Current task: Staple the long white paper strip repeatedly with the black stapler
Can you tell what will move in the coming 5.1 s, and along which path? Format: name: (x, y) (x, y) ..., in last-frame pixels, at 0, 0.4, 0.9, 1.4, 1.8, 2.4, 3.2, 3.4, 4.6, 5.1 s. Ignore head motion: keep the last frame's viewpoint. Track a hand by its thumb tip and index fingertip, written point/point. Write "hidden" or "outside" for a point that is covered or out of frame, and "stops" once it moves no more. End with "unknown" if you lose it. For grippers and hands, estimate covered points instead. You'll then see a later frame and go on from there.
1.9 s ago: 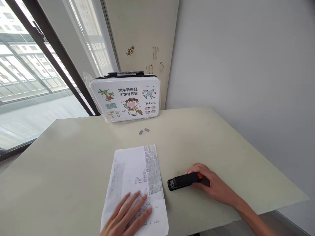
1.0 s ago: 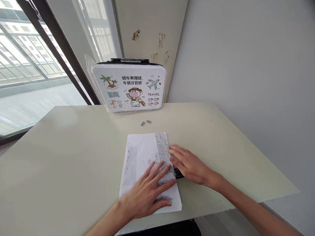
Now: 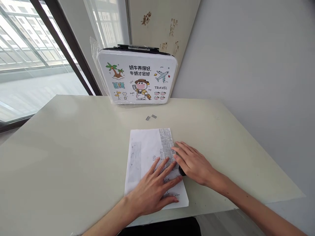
black stapler: (182, 171) (209, 168) (191, 169) (204, 140) (214, 131) (185, 126) (166, 136) (165, 136) (166, 135) (166, 133)
long white printed paper: (154, 167) (154, 166) (151, 169) (157, 168) (205, 156) (220, 148) stops
left hand: (178, 201)/(184, 177) (177, 200)/(185, 176) (157, 192)/(166, 173) (136, 182)/(144, 161) (189, 166)/(191, 149) (189, 156)/(193, 153) (146, 130)/(140, 141) (138, 126)/(137, 136) (139, 129)/(141, 128) (150, 139)/(150, 131)
right hand: (175, 156)/(171, 149) (173, 157)/(168, 147) (194, 172)/(187, 162) (209, 142)/(208, 140) (220, 135)/(218, 132) (191, 128)/(189, 126) (177, 130)/(169, 131) (177, 130)/(169, 129) (178, 140)/(171, 134) (170, 137)/(169, 131)

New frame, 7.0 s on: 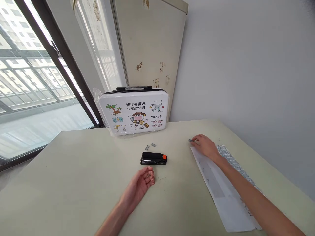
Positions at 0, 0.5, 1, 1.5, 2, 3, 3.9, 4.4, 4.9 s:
black stapler: (154, 158) (154, 158) (154, 158) (154, 158) (154, 158) (193, 169) (193, 180) stops
long white printed paper: (227, 185) (227, 185) (233, 186) (202, 209) (160, 217) (140, 204) (143, 201) stops
small strip of staples: (191, 140) (204, 143) stops
left hand: (148, 169)/(152, 169) (148, 168)/(152, 169) (149, 168)/(153, 170) (163, 185)/(165, 185) (174, 214)/(179, 192) (145, 187)/(152, 176) (149, 143)/(148, 145) (183, 188)/(179, 182) (168, 186)/(165, 181)
right hand: (192, 141)/(191, 142) (213, 148)/(211, 143) (235, 188)/(229, 168) (215, 224)/(208, 195) outside/(170, 204) (195, 171)/(193, 166) (205, 172)/(194, 170) (200, 180)/(195, 176) (200, 180)/(195, 177)

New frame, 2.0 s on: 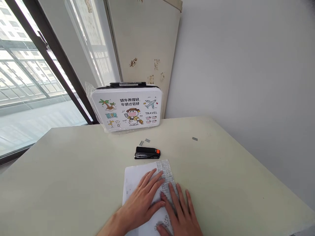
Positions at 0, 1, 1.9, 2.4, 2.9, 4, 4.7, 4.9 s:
black stapler: (147, 153) (184, 163) (184, 173) (185, 173) (185, 173) (185, 173) (194, 172) (194, 172)
long white printed paper: (150, 205) (132, 195) (134, 193) stops
small strip of staples: (141, 143) (141, 143) (143, 142) hidden hidden (143, 181) (152, 177) (157, 177)
left hand: (164, 204)/(170, 183) (138, 181)/(145, 170) (143, 139)/(142, 141) (174, 180)/(171, 175) (160, 179)/(157, 175) (145, 187)/(153, 173) (150, 179)/(156, 166) (164, 187)/(169, 164)
right hand: (157, 227)/(161, 196) (186, 164)/(185, 160) (195, 165)/(185, 164) (190, 172)/(186, 169) (190, 173)/(186, 170) (190, 173)/(186, 171) (189, 176)/(187, 164) (168, 190)/(163, 183)

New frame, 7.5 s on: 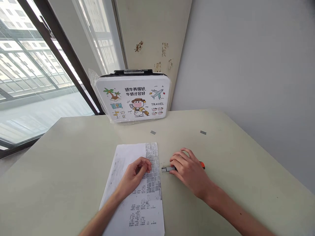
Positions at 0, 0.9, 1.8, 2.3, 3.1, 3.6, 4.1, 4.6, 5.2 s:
black stapler: (201, 165) (190, 165) (192, 168) (179, 172) (180, 182) (182, 184) stops
long white printed paper: (136, 187) (136, 187) (136, 187) (134, 186) (147, 192) (150, 187) stops
left hand: (149, 162)/(151, 168) (167, 168)/(165, 166) (167, 170)/(165, 164) (148, 229)/(154, 191) (156, 228)/(179, 213) (176, 226)/(183, 197) unknown
right hand: (171, 167)/(172, 171) (201, 147)/(190, 152) (191, 149)/(184, 157) (174, 158)/(168, 153) (173, 167)/(166, 159) (175, 169)/(168, 161) (174, 171)/(168, 162) (174, 171)/(167, 162) (177, 171)/(168, 159)

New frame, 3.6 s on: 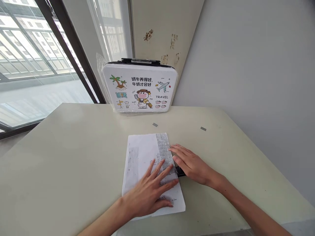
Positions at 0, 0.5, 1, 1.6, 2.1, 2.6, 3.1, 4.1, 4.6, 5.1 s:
black stapler: (181, 171) (179, 173) (178, 174) (180, 173) (198, 158) (219, 155) (208, 144) (167, 145) (167, 146) (160, 154)
long white printed paper: (151, 172) (151, 172) (151, 172) (150, 172) (147, 172) (206, 178) (235, 170) (226, 166) stops
right hand: (175, 158)/(168, 150) (174, 160)/(168, 152) (173, 160)/(167, 152) (176, 160)/(168, 149) (201, 161)/(200, 157) (222, 160)/(222, 156) (212, 146)/(210, 145) (179, 138)/(172, 140) (171, 149)/(168, 144) (166, 162)/(157, 162)

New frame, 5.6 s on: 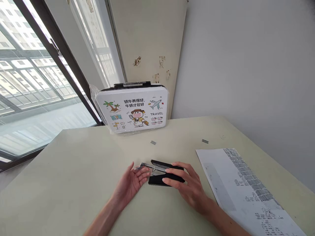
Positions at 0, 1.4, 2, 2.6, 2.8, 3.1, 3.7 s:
black stapler: (164, 174) (153, 152) (149, 148) stops
small strip of staples: hidden (142, 172) (148, 172) (199, 144) stops
left hand: (138, 163)/(145, 166) (140, 169)/(146, 163) (139, 165)/(151, 165) (144, 168)/(150, 169) (144, 169)/(149, 171) (137, 163)/(136, 167) (137, 162)/(136, 164)
right hand: (177, 178)/(164, 180) (155, 155)/(154, 148) (153, 172)/(151, 172) (202, 143)/(201, 144) (209, 156)/(207, 151) (259, 186)/(255, 172) (255, 194)/(251, 173)

